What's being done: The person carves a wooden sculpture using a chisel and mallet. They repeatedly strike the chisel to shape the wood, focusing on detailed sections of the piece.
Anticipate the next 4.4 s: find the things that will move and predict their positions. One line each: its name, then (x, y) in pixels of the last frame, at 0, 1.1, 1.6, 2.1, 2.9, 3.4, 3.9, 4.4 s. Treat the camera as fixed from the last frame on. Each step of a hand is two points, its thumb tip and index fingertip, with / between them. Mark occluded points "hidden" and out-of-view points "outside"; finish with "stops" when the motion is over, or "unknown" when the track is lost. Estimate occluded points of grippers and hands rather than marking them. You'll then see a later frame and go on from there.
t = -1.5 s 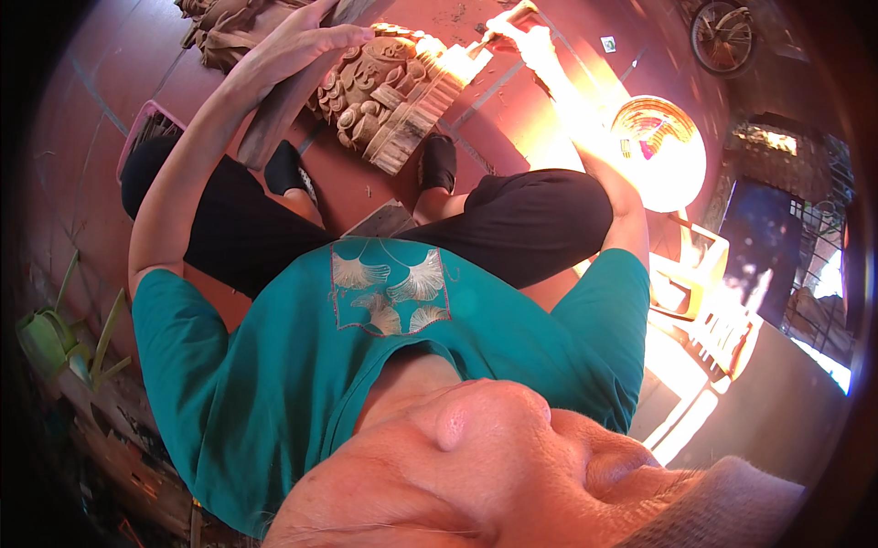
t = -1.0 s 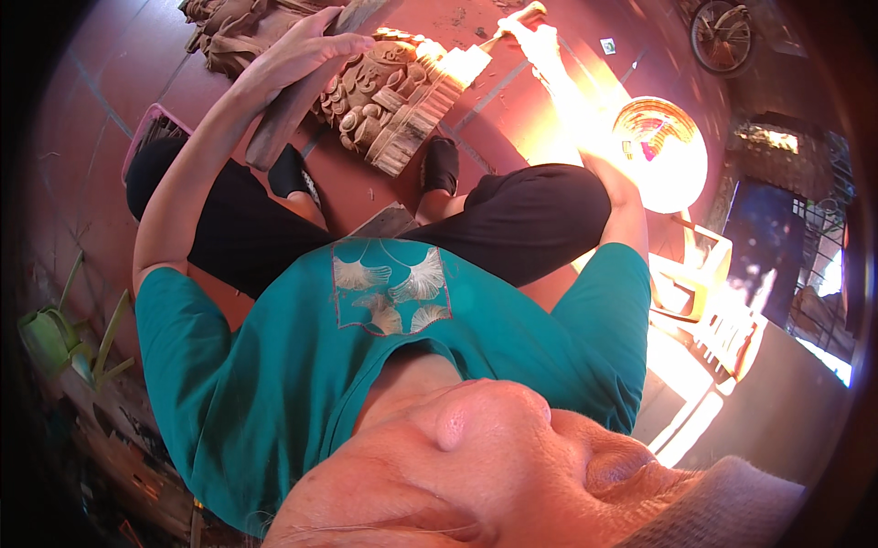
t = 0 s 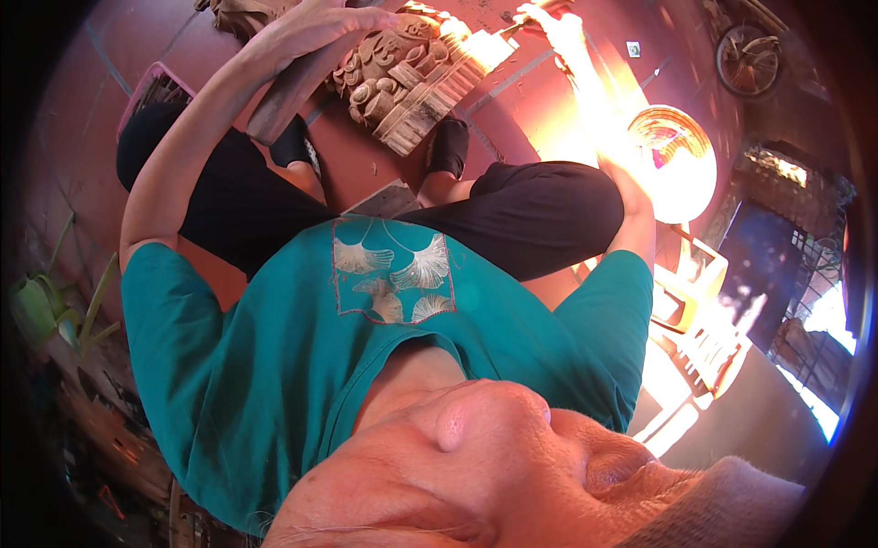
long wooden mallet: (324, 55) (338, 50) (374, 44) (404, 34) (437, 26) (437, 24) (442, 23) (436, 36)
carving chisel: (524, 21) (509, 23) (515, 23) (507, 22) (508, 31) (509, 35) (513, 34) (510, 45)
left hand: (398, 20)/outside (410, 24)/outside (446, 26)/outside (477, 22)/outside (480, 34)/outside (477, 35)/(460, 0) (486, 39)/outside (475, 56)/(474, 2)
right hand: (473, 46)/(478, 34) (492, 29)/(496, 16) (494, 28)/(498, 15) (489, 31)/(494, 20) (482, 31)/(488, 24) (486, 28)/(491, 21) (491, 37)/(496, 28) (492, 35)/(496, 30)

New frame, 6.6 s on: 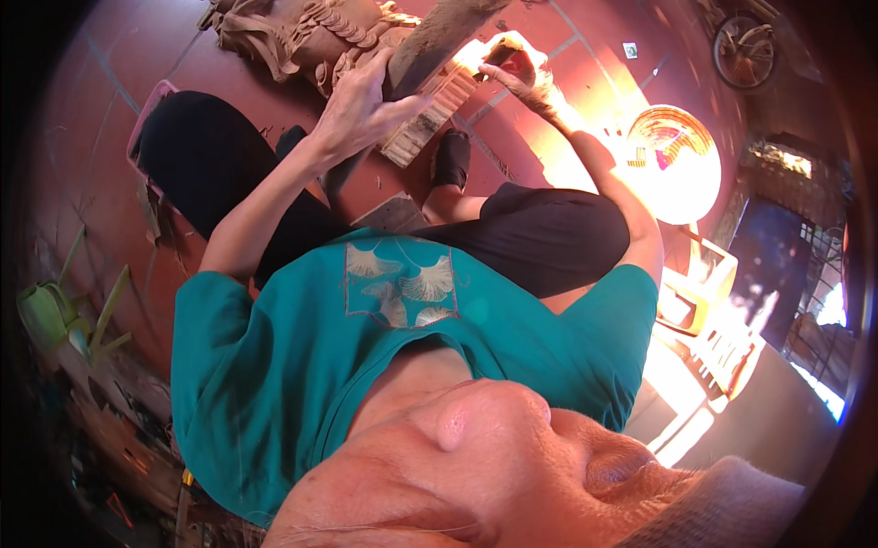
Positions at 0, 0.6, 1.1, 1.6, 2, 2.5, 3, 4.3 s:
long wooden mallet: (406, 74) (429, 83) (417, 70) (419, 72) (424, 72) (429, 78) (418, 71) (422, 78)
left hand: (426, 100)/(407, 61) (436, 115)/(420, 69) (426, 105)/(404, 66) (430, 101)/(404, 69) (435, 103)/(414, 62) (439, 111)/(419, 68) (429, 101)/(404, 60) (434, 111)/(410, 65)
right hand: (481, 68)/(487, 49) (472, 75)/(474, 63) (490, 67)/(488, 55) (483, 61)/(488, 52) (480, 63)/(484, 50) (478, 65)/(481, 53) (483, 64)/(481, 55) (477, 49)/(478, 42)

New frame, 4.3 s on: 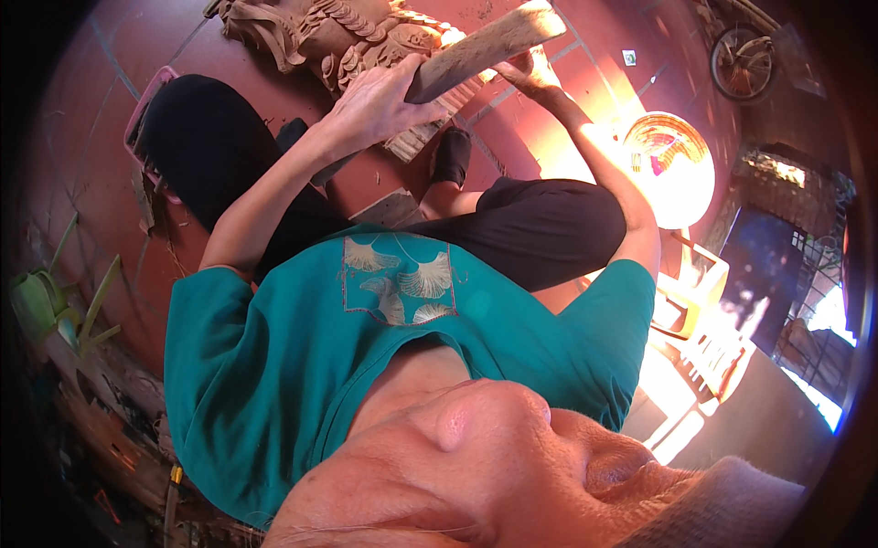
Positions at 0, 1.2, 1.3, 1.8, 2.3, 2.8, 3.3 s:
right hand: (487, 54)/(487, 47) (476, 64)/(484, 51) (475, 66)/(484, 53) (475, 69)/(480, 61) (484, 62)/(487, 53) (486, 65)/(492, 55) (479, 63)/(484, 51)

